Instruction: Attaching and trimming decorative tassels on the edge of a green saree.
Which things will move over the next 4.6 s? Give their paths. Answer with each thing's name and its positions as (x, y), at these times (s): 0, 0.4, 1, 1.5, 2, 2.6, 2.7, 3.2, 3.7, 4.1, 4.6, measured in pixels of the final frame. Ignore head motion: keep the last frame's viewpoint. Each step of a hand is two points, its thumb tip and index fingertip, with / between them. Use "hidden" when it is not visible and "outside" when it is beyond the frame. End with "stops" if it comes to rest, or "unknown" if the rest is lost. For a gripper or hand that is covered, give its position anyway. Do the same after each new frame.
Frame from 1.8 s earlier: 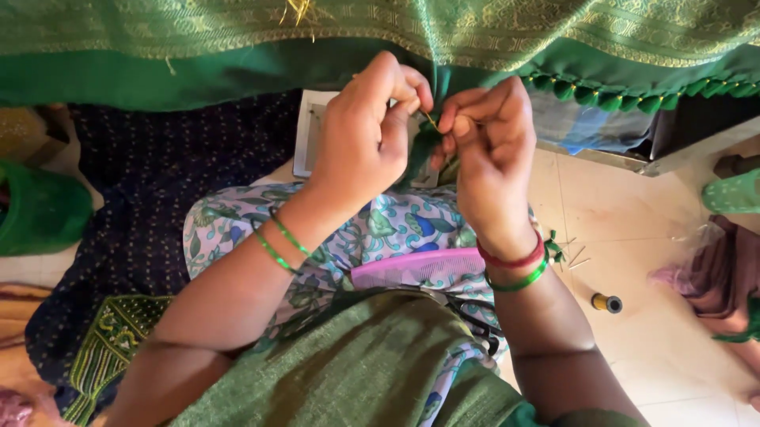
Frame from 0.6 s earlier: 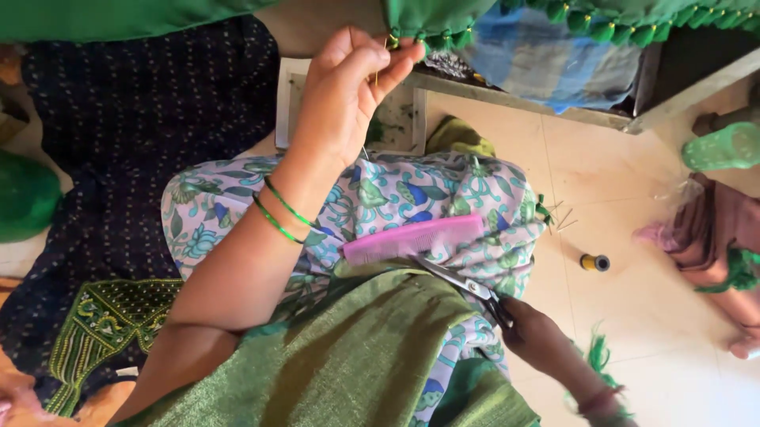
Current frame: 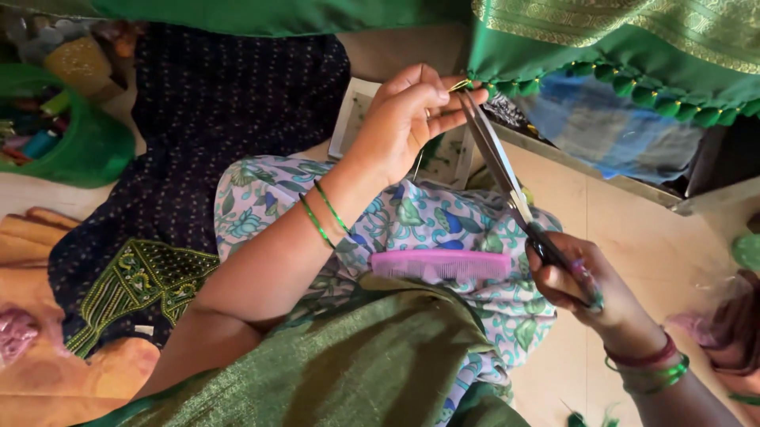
black-handled scissors: (520, 208) (530, 209) (577, 204) (599, 192) (567, 159) (546, 147) (548, 148) (537, 259) (460, 291) stops
green thread bundle with needle: (432, 148) (429, 127) (429, 127) (445, 131) (461, 121) (461, 124) (461, 124) (369, 195) (319, 238) (380, 178) (556, 151)
green saree with gold border: (522, 33) (515, 30) (451, 23) (443, 17) (432, 22) (428, 26) (428, 27) (422, 35) stops
left hand: (440, 91)/(434, 92) (420, 65)/(420, 71) (332, 27)/(331, 28) (484, 88)/(479, 95) (469, 103)/(482, 109) (469, 106)/(478, 113) (469, 106)/(479, 112) (369, 216)/(372, 228) (308, 278)/(314, 291) (308, 202)/(321, 208) (406, 126)/(406, 129)
right hand: (548, 277)/(536, 273) (533, 271)/(546, 269) (592, 281)/(604, 274) (602, 269)/(640, 249) (577, 234)/(624, 210) (561, 217)/(608, 196) (563, 212)/(603, 199) (551, 290)/(558, 277) (398, 198)/(393, 194) (448, 156)/(436, 144) (558, 140)/(552, 140)

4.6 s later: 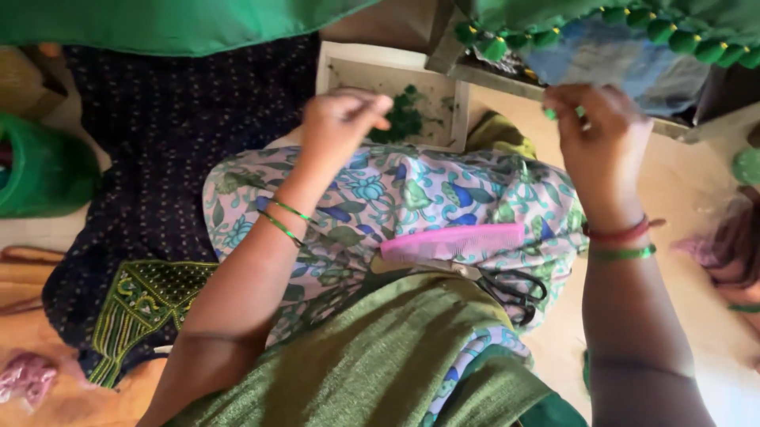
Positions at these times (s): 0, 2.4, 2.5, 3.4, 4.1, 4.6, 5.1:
pink comb: (451, 242) (451, 242) (451, 242) (451, 242) (451, 242) (430, 234) (487, 269)
green thread bundle with needle: (563, 115) hidden hidden (390, 176) (585, 175) (483, 178) (750, 161)
left hand: (388, 104)/(389, 107) outside/(481, 10) (561, 111)/(539, 124) (489, 218)/(487, 208) (464, 187)/(474, 161) (498, 134)/(504, 129) outside

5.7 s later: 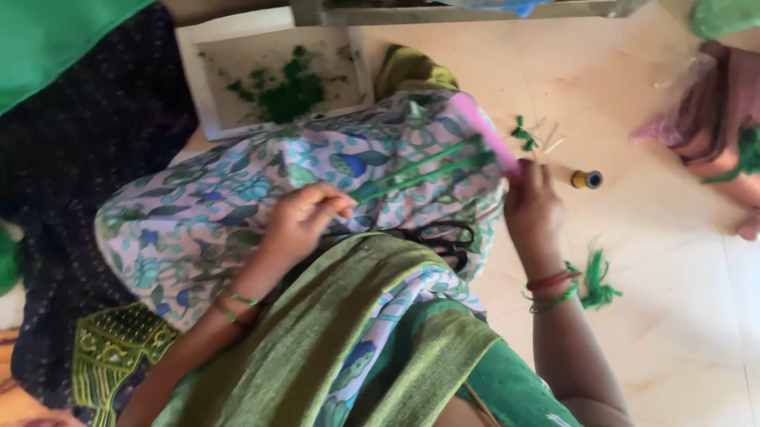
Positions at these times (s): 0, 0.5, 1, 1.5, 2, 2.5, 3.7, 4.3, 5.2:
pink comb: (487, 136) (474, 126) (475, 116) (510, 106) (435, 132) (514, 107) (299, 265) stops
green thread bundle with needle: (422, 170) (410, 172) (415, 166) (417, 165) (400, 169) (356, 167) (561, 76) (310, 161) (278, 183)
green saree with gold border: (53, 42) (53, 42) (53, 42) (53, 42) (53, 42) (53, 42) (53, 42) (90, 28) (93, 23)
left hand: (336, 202)/(343, 204) (343, 210)/(350, 212) (348, 217)/(350, 219) (337, 213)/(341, 213) (327, 211)/(332, 211) (243, 174)/(254, 175) (316, 101)/(302, 93) (250, 112)/(266, 104) (244, 98)/(299, 123)
right hand: (511, 175)/(513, 168) (499, 168)/(500, 162) (498, 159)/(506, 150) (511, 149)/(520, 141) (483, 169)/(482, 157) (514, 153)/(513, 145) (603, 13)/(560, 23) (317, 89)/(312, 102) (281, 119)/(291, 118)

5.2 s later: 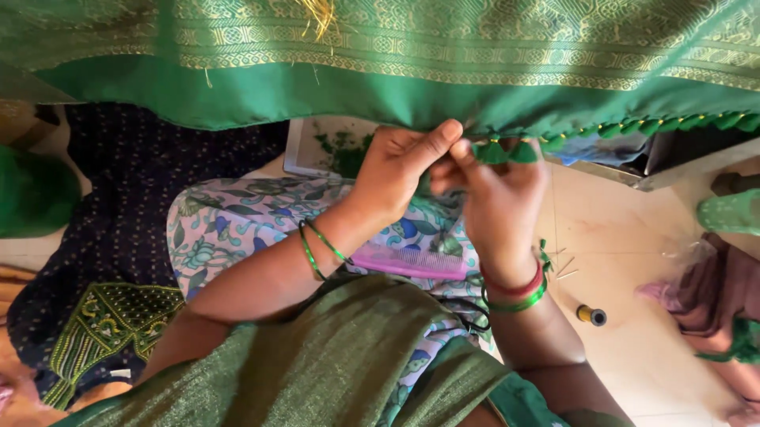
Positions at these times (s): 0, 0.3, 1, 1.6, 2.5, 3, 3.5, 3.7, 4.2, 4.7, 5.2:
pink comb: (408, 261) (408, 261) (408, 261) (408, 261) (408, 261) (408, 261) (408, 261) (408, 261) (385, 243) (483, 159) (508, 132)
green thread bundle with needle: (437, 190) (515, 104) (446, 147) (435, 153) (571, 205) (433, 126) (422, 155) (422, 160) (418, 131) (434, 128) (414, 161)
green saree with gold border: (392, 65) (381, 61) (376, 58) (378, 60) (390, 68) (381, 47) (376, 41) (367, 57) (490, 96) (352, 52) (362, 48)
left hand: (452, 132)/(466, 160) (461, 133)/(473, 146) (447, 126)/(460, 149) (445, 103)/(465, 114) (444, 139)/(456, 128) (433, 116)/(448, 125) (427, 108)/(431, 105) (449, 103)/(448, 107) (456, 86)/(457, 108) (456, 94)/(455, 111) (450, 97)/(452, 110)
right hand: (462, 152)/(472, 154) (474, 129)/(486, 119) (515, 101)/(522, 109) (540, 58)/(556, 60) (652, 327)/(642, 325) (434, 190)/(418, 194) (455, 109)/(446, 111) (447, 130)/(439, 128) (401, 258)/(378, 237) (506, 148)/(491, 139) (510, 142)/(486, 129)

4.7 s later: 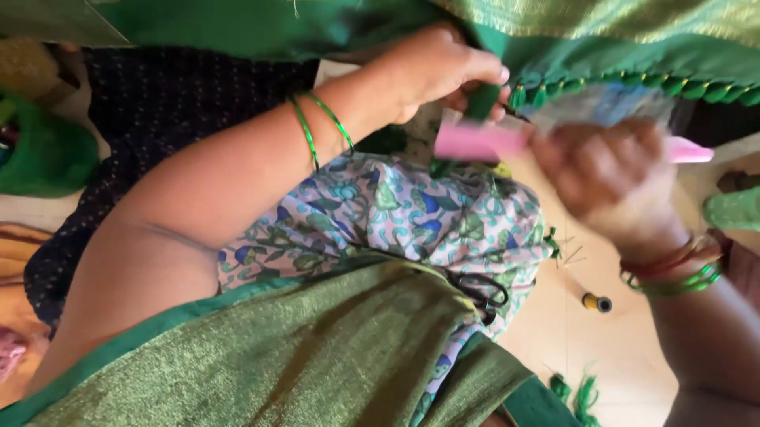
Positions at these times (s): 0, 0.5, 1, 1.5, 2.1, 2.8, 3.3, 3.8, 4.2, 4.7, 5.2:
pink comb: (540, 145) (570, 117) (473, 234) (420, 247) stops
green thread bundle with needle: (477, 109) (452, 144) (470, 131) (487, 117) (464, 157) (471, 157) (475, 158) (469, 155) (464, 152) (458, 149) (452, 153)
green saree with gold border: (392, 24) (402, 20) (419, 23) (422, 11) (392, 15) (379, 19) (379, 15) (373, 15) (367, 16) (382, 17) (381, 15)
gold thread strand: hidden hidden hidden hidden hidden hidden hidden outside (487, 48) (502, 99) (490, 123)
left hand: (507, 74)/(502, 93) (498, 77)/(496, 92) (499, 88)/(500, 108) (483, 127)/(488, 133) (507, 111)/(514, 124) (494, 113)/(490, 114) (490, 110)/(483, 111) (489, 109)/(481, 113) (503, 102)/(506, 106) (478, 87)/(489, 93) (477, 95)/(488, 100)
right hand: (559, 135)/(544, 124) (563, 128)/(542, 113) (472, 250)/(457, 236) (523, 80)/(496, 84) (505, 133)/(486, 142) outside outside outside (508, 135)/(502, 132) (729, 178)/(724, 177) (473, 150)/(468, 94)

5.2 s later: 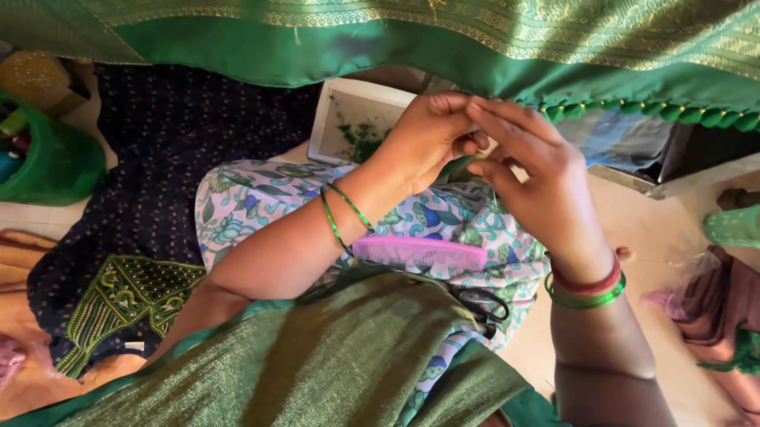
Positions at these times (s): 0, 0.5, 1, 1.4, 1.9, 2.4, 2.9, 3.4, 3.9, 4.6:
green thread bundle with needle: (457, 166) (461, 160) (450, 163) (447, 166) (445, 164) (444, 161) (452, 120) (452, 158) (455, 163) hidden
green saree with gold border: (392, 33) (410, 33) (420, 37) (406, 28) (385, 31) (402, 32) (410, 38) (423, 30) (430, 34) (416, 33)
gold thread strand: (495, 139) (484, 160) (526, 131) (501, 113) (497, 114) (493, 115) (494, 115) (494, 115) (496, 118) hidden
left hand: (483, 112)/(493, 116) (498, 100)/(506, 109) (513, 130)/(500, 138) (492, 129)/(483, 138) (483, 115)/(487, 98) (478, 120)/(483, 113) (481, 115)/(483, 108) (487, 117)/(486, 114) (487, 123)/(482, 115) (477, 125)/(481, 112)
right hand: (480, 165)/(477, 111) (522, 211)/(540, 156) (549, 139)/(546, 133) (512, 105)/(504, 101) (499, 83)/(501, 83) (511, 122)/(514, 114) (498, 77)/(487, 76) (507, 110)/(514, 106) (510, 129)/(511, 129) (490, 89)/(491, 88)

